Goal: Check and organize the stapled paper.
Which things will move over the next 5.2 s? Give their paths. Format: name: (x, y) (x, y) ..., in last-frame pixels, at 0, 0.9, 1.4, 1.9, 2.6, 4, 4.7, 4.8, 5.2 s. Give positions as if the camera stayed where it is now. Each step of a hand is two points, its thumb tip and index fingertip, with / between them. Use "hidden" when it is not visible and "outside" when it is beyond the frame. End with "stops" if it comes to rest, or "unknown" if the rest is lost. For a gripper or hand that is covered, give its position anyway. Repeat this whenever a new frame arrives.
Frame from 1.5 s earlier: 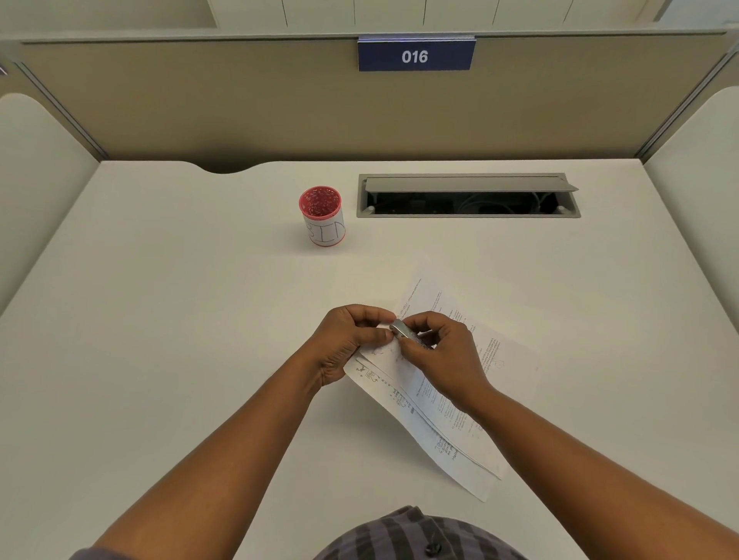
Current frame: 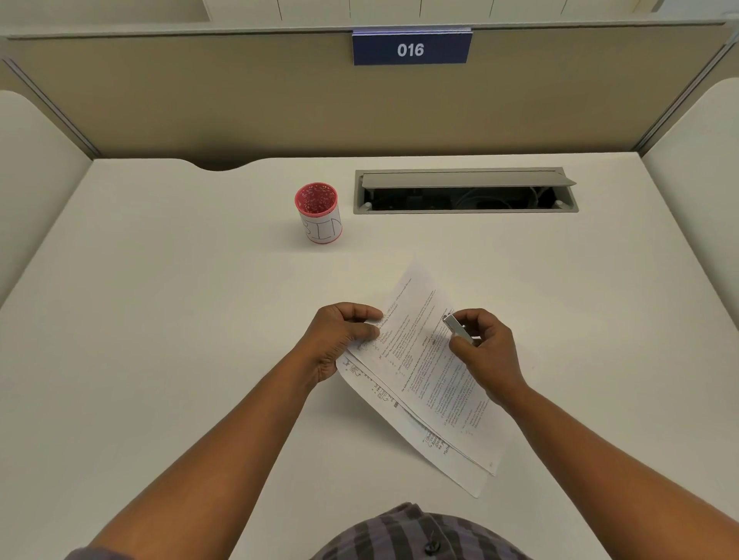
stack of printed paper sheets: (432, 381) (436, 391) (435, 392) (433, 388) (429, 383) (419, 387) stops
small silver and red stapler: (458, 329) (383, 326) (388, 321) (408, 327) (487, 315) (507, 336) stops
left hand: (378, 337)/(381, 319) (379, 339)/(384, 325) (381, 337)/(383, 327) (376, 338)/(381, 324) (363, 337)/(371, 325) (351, 342)/(360, 327) (345, 341)/(359, 322) stops
right hand: (452, 342)/(450, 321) (383, 333)/(372, 326) (388, 327)/(386, 316) (419, 342)/(404, 320) (491, 332)/(478, 307) (468, 344)/(456, 313) (425, 353)/(422, 348) (423, 350)/(419, 348) (428, 349)/(422, 355)

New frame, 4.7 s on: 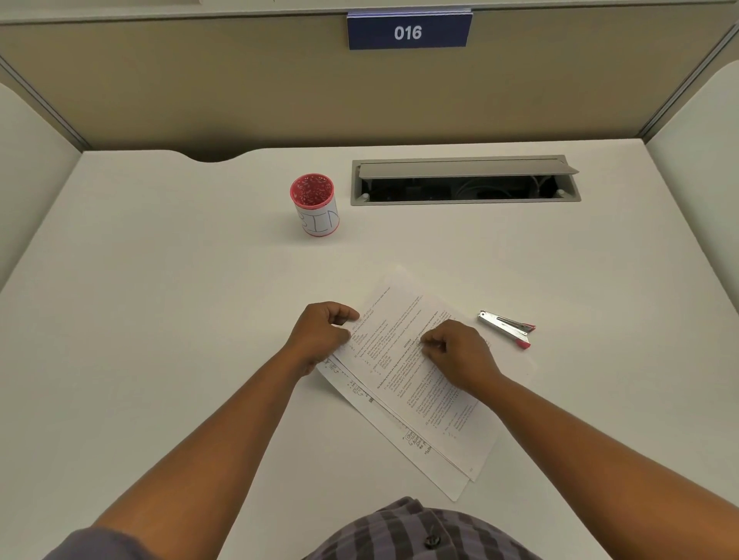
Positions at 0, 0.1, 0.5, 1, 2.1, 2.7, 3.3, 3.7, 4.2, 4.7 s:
stack of printed paper sheets: (418, 382) (417, 382) (417, 384) (416, 385) (410, 394) (424, 359) (398, 318) (415, 265) stops
left hand: (344, 336)/(357, 317) (343, 337)/(357, 318) (344, 338)/(356, 319) (340, 345)/(341, 324) (352, 332)/(351, 331) (363, 300)/(363, 296) (368, 263)/(378, 260) (367, 225)/(372, 216) (356, 247)/(354, 224) (352, 249)/(363, 237)
right hand: (425, 346)/(421, 341) (422, 344)/(418, 342) (428, 342)/(421, 349) (430, 344)/(424, 352) (403, 361)/(407, 342) (334, 386)/(368, 315) (442, 283)/(493, 223) (466, 259)/(465, 241) (468, 265)/(466, 249) (468, 282)/(465, 259)

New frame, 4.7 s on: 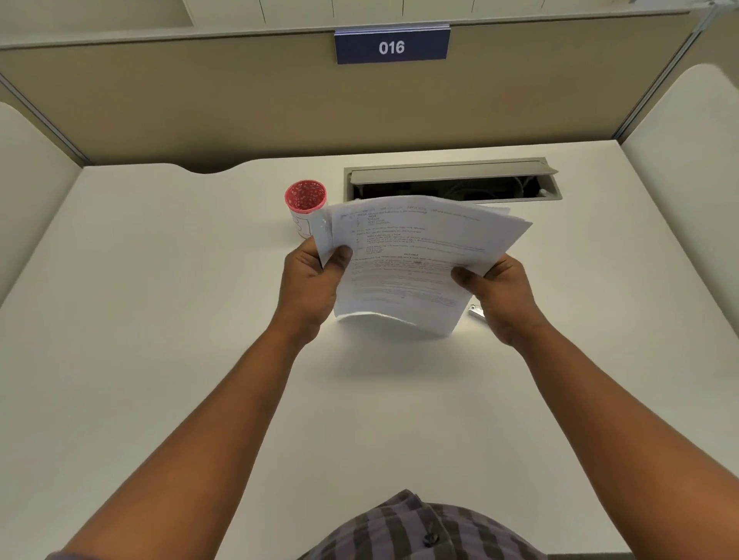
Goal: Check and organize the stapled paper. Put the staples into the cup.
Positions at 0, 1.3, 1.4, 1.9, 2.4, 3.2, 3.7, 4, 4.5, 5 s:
stack of printed paper sheets: (404, 263) (396, 337) (396, 339) (403, 350) (402, 351) (405, 358) (397, 377) (396, 378) (401, 377) (403, 379)
small silver and red stapler: (478, 313) (478, 313) (478, 313) (478, 313) (478, 313) (478, 313) (478, 313) (480, 306) (469, 306) (468, 297)
left hand: (345, 245)/(354, 233) (327, 296)/(308, 276) (326, 302)/(317, 282) (339, 296)/(342, 304) (325, 294)/(332, 303) (336, 303)/(336, 308) (344, 304)/(342, 304) (335, 304)/(339, 312) stops
right hand: (455, 274)/(451, 252) (437, 305)/(437, 299) (438, 310)/(437, 304) (440, 320)/(442, 309) (451, 320)/(448, 311) (453, 320)/(451, 315) (434, 332)/(439, 317) (475, 322)/(483, 299) (480, 323)/(472, 319) (469, 314)/(474, 319)

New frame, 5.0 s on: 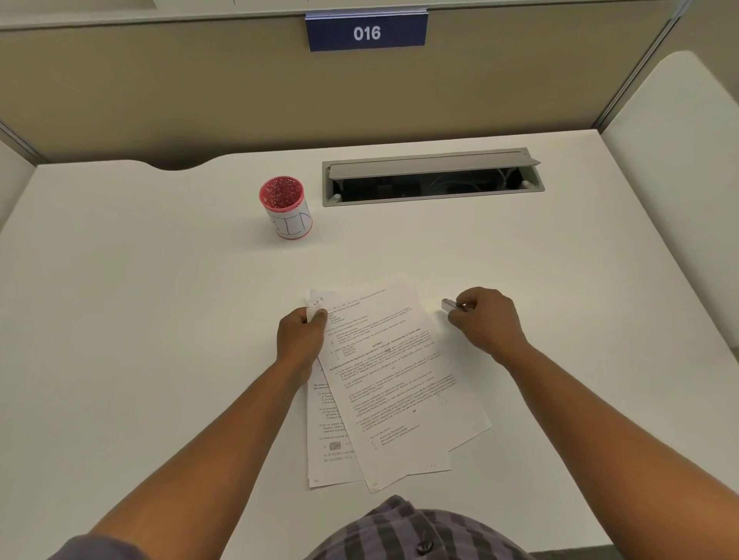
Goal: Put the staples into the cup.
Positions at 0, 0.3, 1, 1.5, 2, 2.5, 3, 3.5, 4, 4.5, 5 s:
stack of printed paper sheets: (389, 381) (389, 381) (393, 386) (397, 379) (398, 381) (398, 381) (397, 381) (399, 383) stops
small silver and red stapler: (454, 306) (472, 311) (466, 307) (465, 308) (476, 310) stops
left hand: (318, 309)/(326, 316) (317, 308)/(326, 317) (325, 313)/(328, 321) (320, 312)/(322, 326) (322, 313)/(323, 328) (321, 313)/(322, 329) (324, 312)/(322, 329) (327, 313)/(333, 325) (349, 319)/(318, 297) (397, 329)/(395, 309) (406, 331)/(405, 311)
right hand: (455, 312)/(460, 317) (467, 303)/(463, 306) (470, 316)/(477, 330) (471, 324)/(465, 301) (423, 309)/(420, 307) (429, 305)/(423, 310) (434, 314)/(420, 313) (397, 303)/(401, 305) (407, 319)/(407, 319) (443, 309)/(432, 306) (425, 309)/(430, 314)

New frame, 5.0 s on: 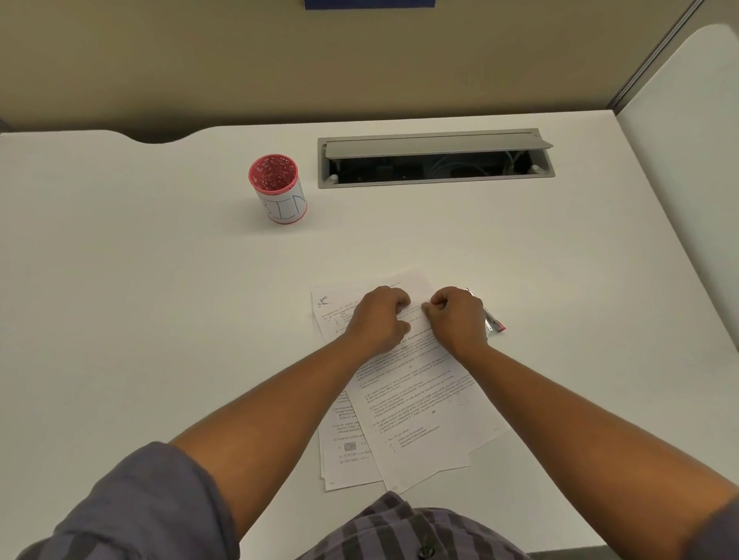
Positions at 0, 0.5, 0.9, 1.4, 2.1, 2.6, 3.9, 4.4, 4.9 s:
left hand: (406, 326)/(405, 304) (407, 328)/(405, 307) (408, 327)/(406, 306) (407, 327)/(406, 304) (407, 327)/(405, 305) (410, 302)/(414, 304) (401, 296)/(406, 302) (411, 303)/(410, 300) (397, 307)/(405, 305)

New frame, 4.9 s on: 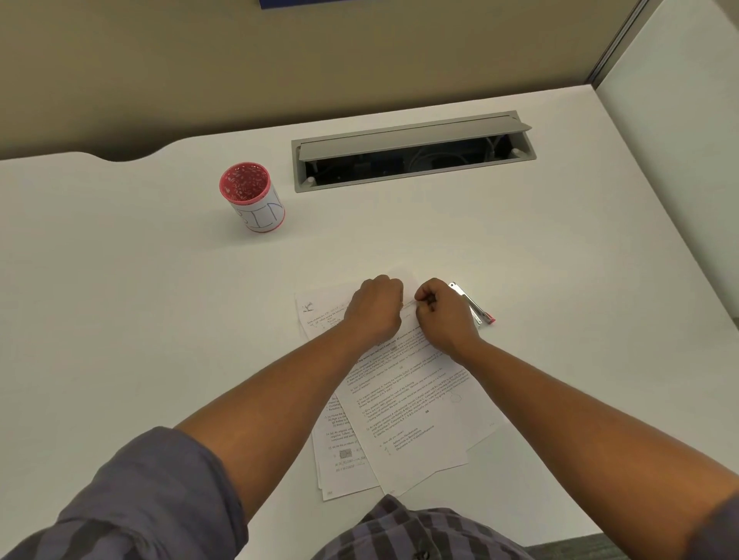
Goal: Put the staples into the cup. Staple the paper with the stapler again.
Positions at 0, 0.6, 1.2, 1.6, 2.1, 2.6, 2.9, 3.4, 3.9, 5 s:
stack of printed paper sheets: (396, 386) (396, 386) (396, 386) (396, 386) (396, 386) (396, 386) (396, 386) (397, 383) (396, 378) (355, 248)
left hand: (384, 308)/(393, 305) (367, 288)/(374, 291) (274, 215)/(282, 215) (258, 194)/(236, 177) (252, 189)/(240, 183) (321, 265)/(317, 257) (339, 311)/(312, 287) (324, 328)/(311, 330) (333, 320)/(331, 318) (259, 247)/(294, 245)
right hand: (426, 305)/(416, 300) (396, 290)/(386, 285) (300, 214)/(293, 210) (278, 186)/(262, 184) (279, 194)/(263, 175) (345, 263)/(344, 236) (384, 317)/(392, 285) (394, 339)/(406, 305) (393, 334)/(418, 289) (409, 273)/(398, 267)

